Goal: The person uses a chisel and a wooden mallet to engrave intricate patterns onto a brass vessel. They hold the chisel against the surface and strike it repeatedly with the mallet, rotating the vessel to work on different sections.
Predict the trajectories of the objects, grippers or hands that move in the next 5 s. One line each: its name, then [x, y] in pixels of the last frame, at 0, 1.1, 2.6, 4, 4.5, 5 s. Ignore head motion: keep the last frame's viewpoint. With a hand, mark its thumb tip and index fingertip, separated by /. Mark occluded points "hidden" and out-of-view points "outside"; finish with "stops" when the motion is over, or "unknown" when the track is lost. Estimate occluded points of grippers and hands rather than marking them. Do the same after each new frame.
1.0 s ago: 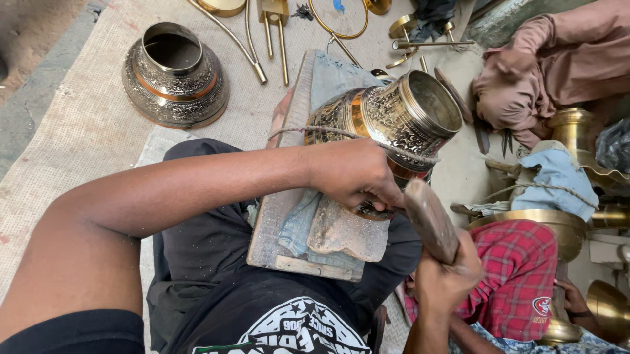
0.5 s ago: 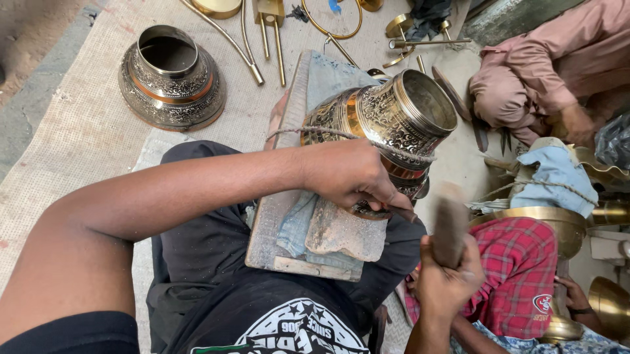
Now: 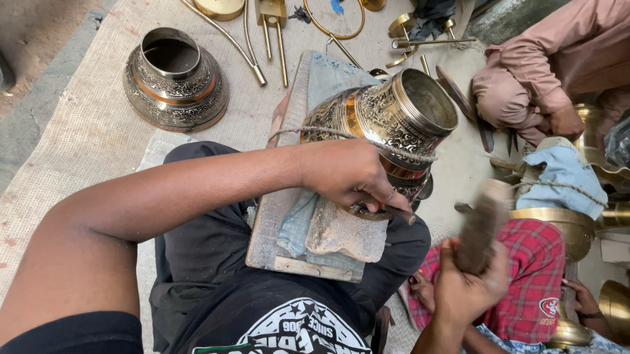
wooden mallet stick: [481, 229] [482, 228] [452, 232] [468, 222] [420, 230] [454, 237]
small metal chisel: [400, 213] [420, 225] [401, 226] [412, 229] [407, 226] [402, 223]
left hand: [371, 212]/[408, 213] [387, 224]/[433, 220] [376, 225]/[408, 227] [382, 224]/[427, 227] [380, 219]/[408, 236] [371, 217]/[405, 223]
right hand: [445, 237]/[471, 235] [468, 259]/[493, 250] [487, 264]/[498, 239] [508, 269]/[514, 239] [471, 259]/[475, 242] [471, 259]/[483, 241]

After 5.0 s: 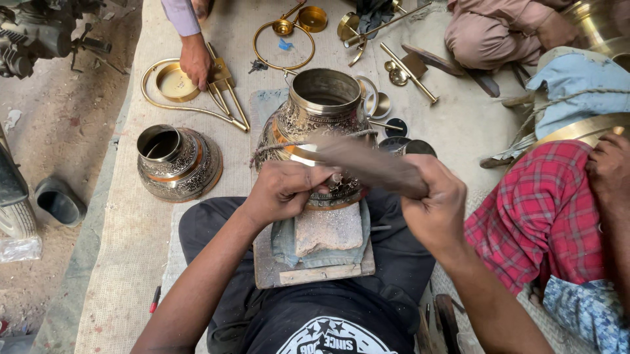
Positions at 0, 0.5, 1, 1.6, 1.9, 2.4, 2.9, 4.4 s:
wooden mallet stick: [376, 168] [375, 177] [358, 176] [365, 175] [398, 159] [390, 147] [461, 123] [385, 179]
small metal chisel: [335, 178] [335, 180] [335, 177] [335, 175] [336, 173] [330, 154] [337, 161] hidden
left hand: [307, 184]/[334, 176] [303, 185]/[330, 179] [308, 181]/[328, 187] [316, 181]/[330, 183] [305, 181]/[336, 168] [308, 165]/[329, 145] [306, 171]/[335, 152] [304, 165]/[328, 160]
right hand: [405, 183]/[400, 159] [403, 190]/[400, 170] [408, 190]/[397, 169] [417, 191]/[407, 173] [404, 182]/[409, 164] [431, 178]/[426, 153] [403, 160]/[420, 130] [421, 195]/[415, 178]

